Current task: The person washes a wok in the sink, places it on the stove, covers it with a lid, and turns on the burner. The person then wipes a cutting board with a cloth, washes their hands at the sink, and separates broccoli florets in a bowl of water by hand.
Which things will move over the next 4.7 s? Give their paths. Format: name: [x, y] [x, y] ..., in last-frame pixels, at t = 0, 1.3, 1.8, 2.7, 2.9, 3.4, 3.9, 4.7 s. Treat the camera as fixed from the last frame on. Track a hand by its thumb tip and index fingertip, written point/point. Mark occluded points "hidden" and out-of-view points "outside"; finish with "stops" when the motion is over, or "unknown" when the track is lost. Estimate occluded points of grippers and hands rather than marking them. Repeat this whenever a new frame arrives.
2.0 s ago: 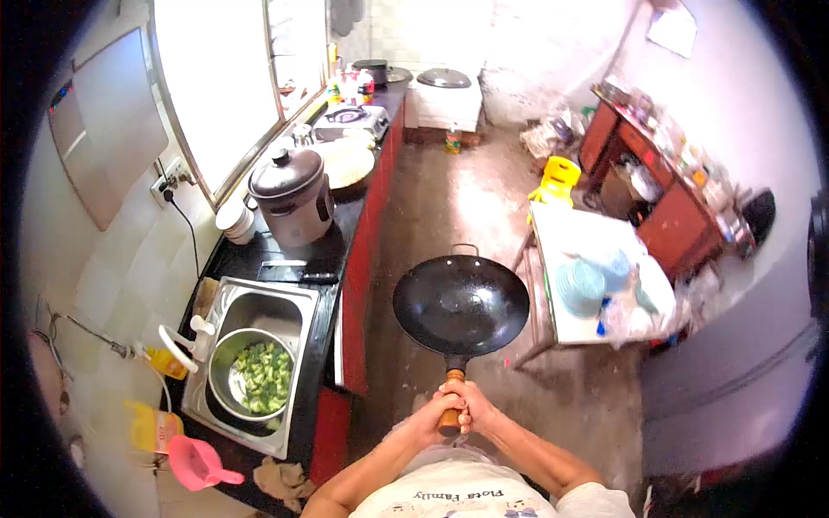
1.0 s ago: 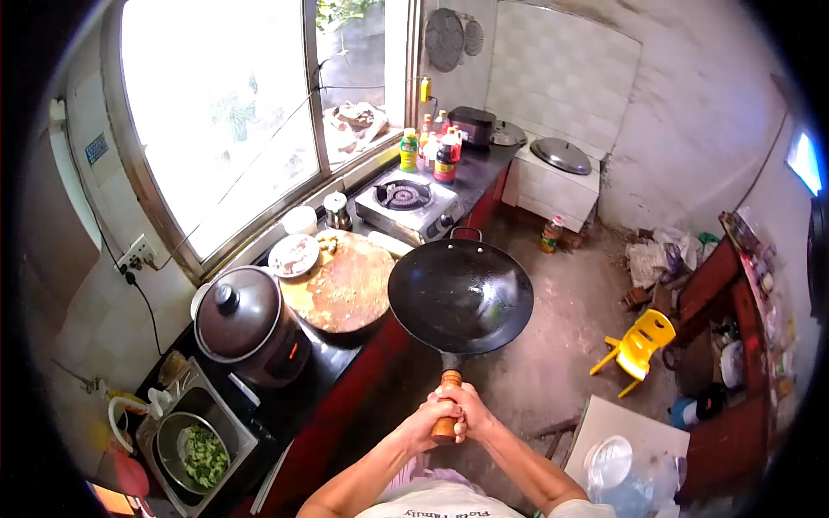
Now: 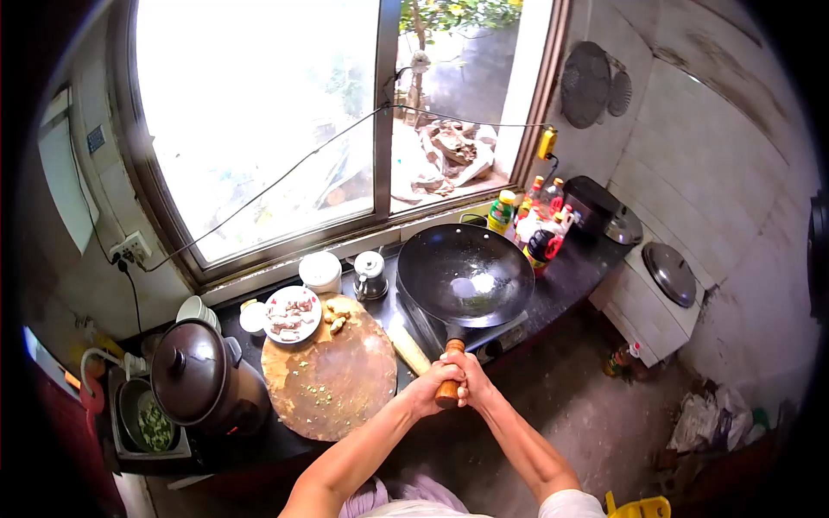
steel bowl of broccoli: [148, 417] [148, 417] [148, 417] [147, 416] [145, 415] [129, 414] [133, 424] [150, 448]
left hand: [463, 373]/[464, 372] outside [138, 493]/[142, 493] [132, 432]/[130, 429] [130, 425]/[129, 427] [118, 424]/[118, 427] [125, 435]/[127, 434] [132, 445]/[137, 446]
right hand: [448, 356]/[441, 368] outside [142, 462]/[146, 467] [178, 417]/[182, 410] [171, 406]/[178, 408] [152, 398]/[159, 404] [157, 414]/[162, 422] [188, 456]/[195, 465]

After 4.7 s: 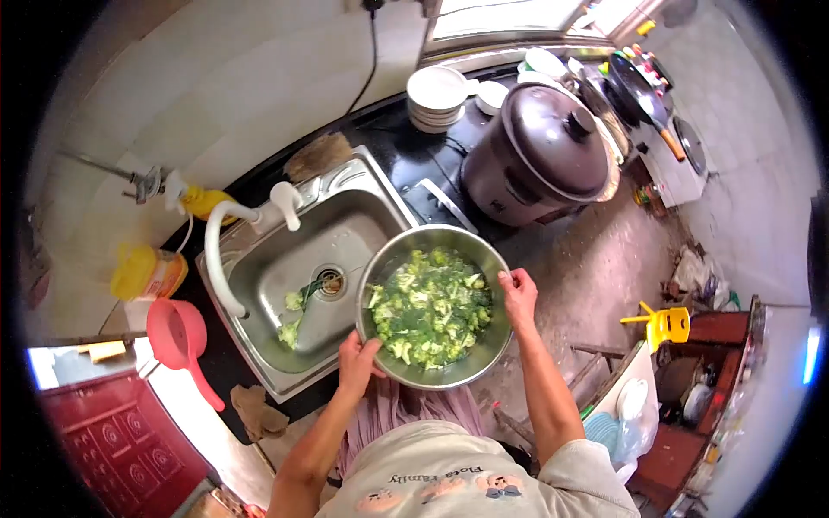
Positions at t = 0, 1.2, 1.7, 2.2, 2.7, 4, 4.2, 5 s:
black wok with wooden handle: [637, 91] [637, 91] [637, 91] [637, 91] [637, 91] [637, 91] [637, 91] [654, 94]
steel bowl of broccoli: [437, 307] [659, 302] [694, 240] [691, 181] [675, 137] [660, 115] stops
left hand: [377, 340]/[377, 335] [645, 287]/[639, 288] [685, 221]/[681, 220] [686, 173]/[681, 172] [670, 135]/[665, 134] [689, 122]/[689, 123] [680, 140]/[678, 144] [698, 144]/[698, 146]
right hand: [502, 273]/[507, 281] [672, 312]/[672, 316] [704, 265]/[705, 269] [701, 194]/[702, 198] [684, 142]/[685, 146] [684, 124]/[684, 125] [682, 146]/[680, 150] [693, 135]/[692, 139]

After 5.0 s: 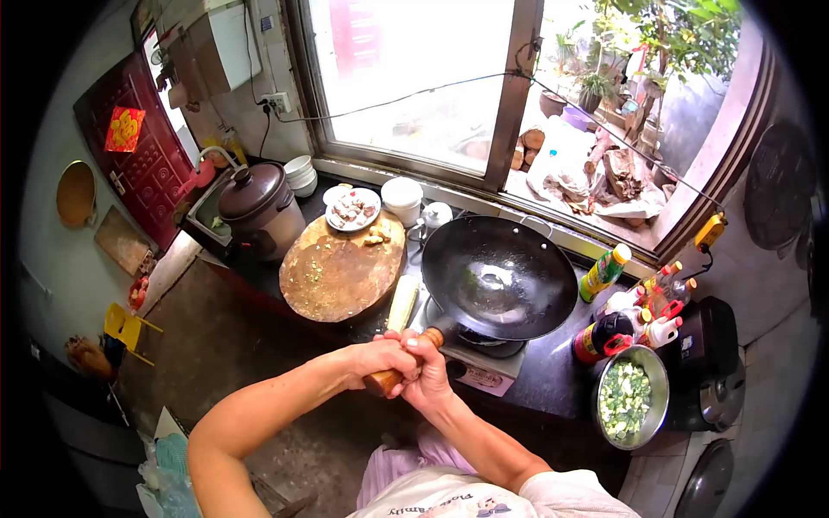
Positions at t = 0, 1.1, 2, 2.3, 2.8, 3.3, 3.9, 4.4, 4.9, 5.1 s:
black wok with wooden handle: [499, 278] [160, 316] [195, 206] [209, 202] [219, 208] stops
brown scouring cloth: [267, 171] [267, 171] [267, 171] [267, 171] [267, 171] [267, 171] [267, 171] [251, 173] [227, 211] [225, 204]
left hand: [414, 374]/[410, 376] [137, 396]/[139, 391] [155, 239]/[156, 241] [168, 232]/[170, 234] [175, 237]/[178, 237] [185, 195]/[187, 199] [212, 187]/[213, 187] [199, 199]/[203, 195] [183, 216]/[181, 213] [179, 225]/[178, 220]
right hand: [411, 340]/[409, 348] [128, 378]/[128, 382] [159, 234]/[158, 238] [171, 227]/[171, 230] [200, 211]/[199, 215] [219, 179]/[218, 180] [239, 166]/[241, 163] [248, 174]/[253, 169] [225, 212]/[228, 205] [226, 204]/[227, 195]

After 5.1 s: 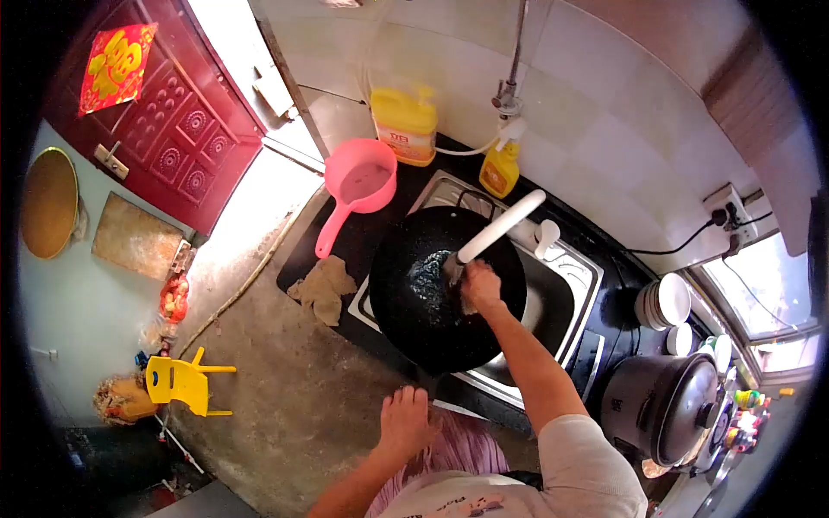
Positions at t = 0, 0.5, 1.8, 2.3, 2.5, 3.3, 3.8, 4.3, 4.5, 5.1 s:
brown scouring cloth: [460, 277] [390, 292] [396, 324] [485, 260] [476, 290] [419, 230] [436, 350] [475, 243] [422, 228] [455, 347]
left hand: [437, 418]/[422, 404] [426, 426]/[410, 420] [425, 426]/[407, 418] [426, 426]/[407, 418] [425, 424]/[407, 417] [422, 424]/[407, 414] [423, 425]/[407, 417] [422, 423]/[407, 414] [420, 422]/[405, 414] [420, 424]/[417, 424]
right hand: [467, 282]/[469, 262] [404, 303]/[392, 285] [406, 330]/[390, 312] [491, 262]/[485, 249] [477, 305]/[479, 286] [420, 252]/[423, 226] [458, 361]/[436, 347] [472, 263]/[482, 240] [422, 247]/[427, 224] [473, 357]/[463, 341]

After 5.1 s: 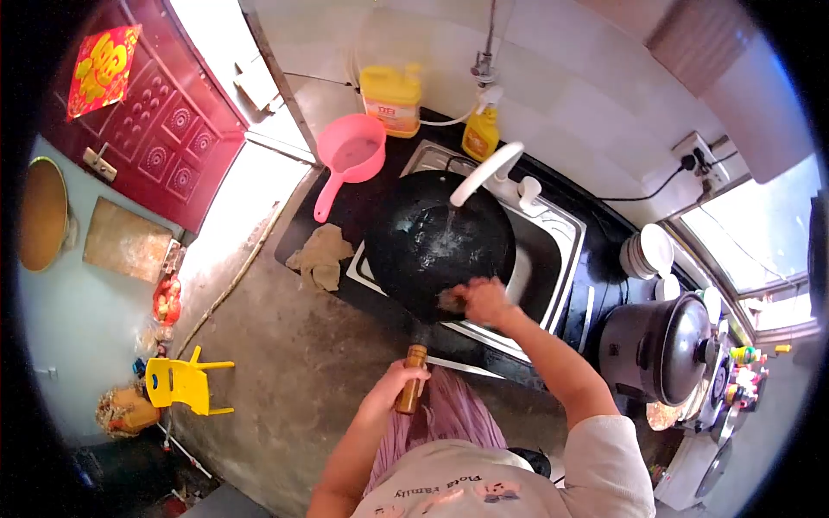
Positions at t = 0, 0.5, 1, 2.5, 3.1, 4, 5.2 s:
black wok with wooden handle: [439, 247] [449, 250] [468, 227] [438, 240] [441, 243] [454, 247] [448, 241]
brown scouring cloth: [452, 300] [481, 294] [452, 288] [419, 303] [423, 203] [488, 275] [467, 213]
left hand: [427, 373]/[423, 376] [423, 367]/[428, 370] [468, 373]/[460, 373] [425, 370]/[424, 373] [421, 359]/[419, 365] [416, 363]/[420, 363] [426, 370]/[425, 370]
right hand: [471, 308]/[459, 294] [493, 304]/[487, 289] [461, 306]/[461, 286] [435, 313]/[424, 298] [422, 221]/[428, 204] [496, 300]/[491, 279] [459, 229]/[468, 206]

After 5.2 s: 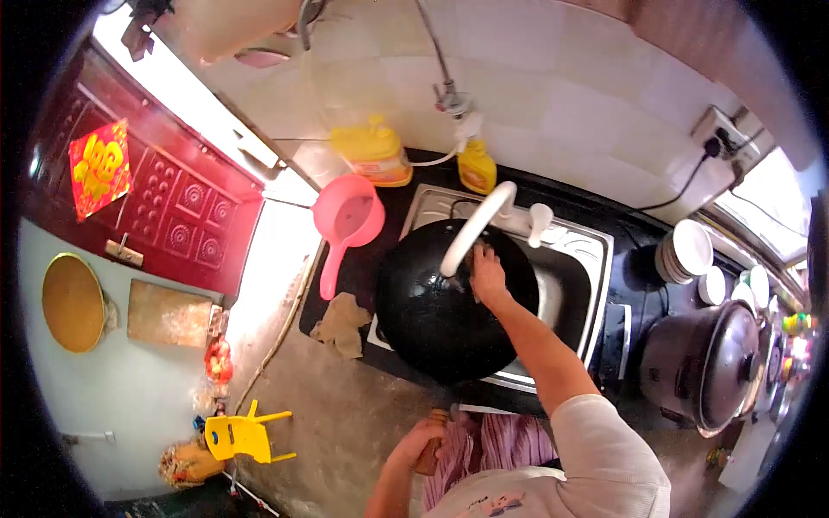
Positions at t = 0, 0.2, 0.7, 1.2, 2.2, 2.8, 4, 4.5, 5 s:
brown scouring cloth: [478, 256] [411, 253] [504, 307] [566, 241] [581, 247] stops
left hand: [446, 433]/[446, 432] [446, 433]/[447, 432] [445, 431]/[445, 431] [444, 432]/[444, 431] [438, 436]/[440, 438] [438, 442]/[439, 433] [409, 379]/[415, 384] [441, 251]/[452, 262] [456, 270]/[447, 271]
right hand: [474, 273]/[479, 247] [415, 273]/[415, 252] [510, 315]/[509, 309] [582, 263]/[578, 231] [413, 421]/[426, 426] [415, 429]/[413, 430] [491, 282]/[485, 276] [475, 271]/[458, 272] [449, 260]/[431, 266]

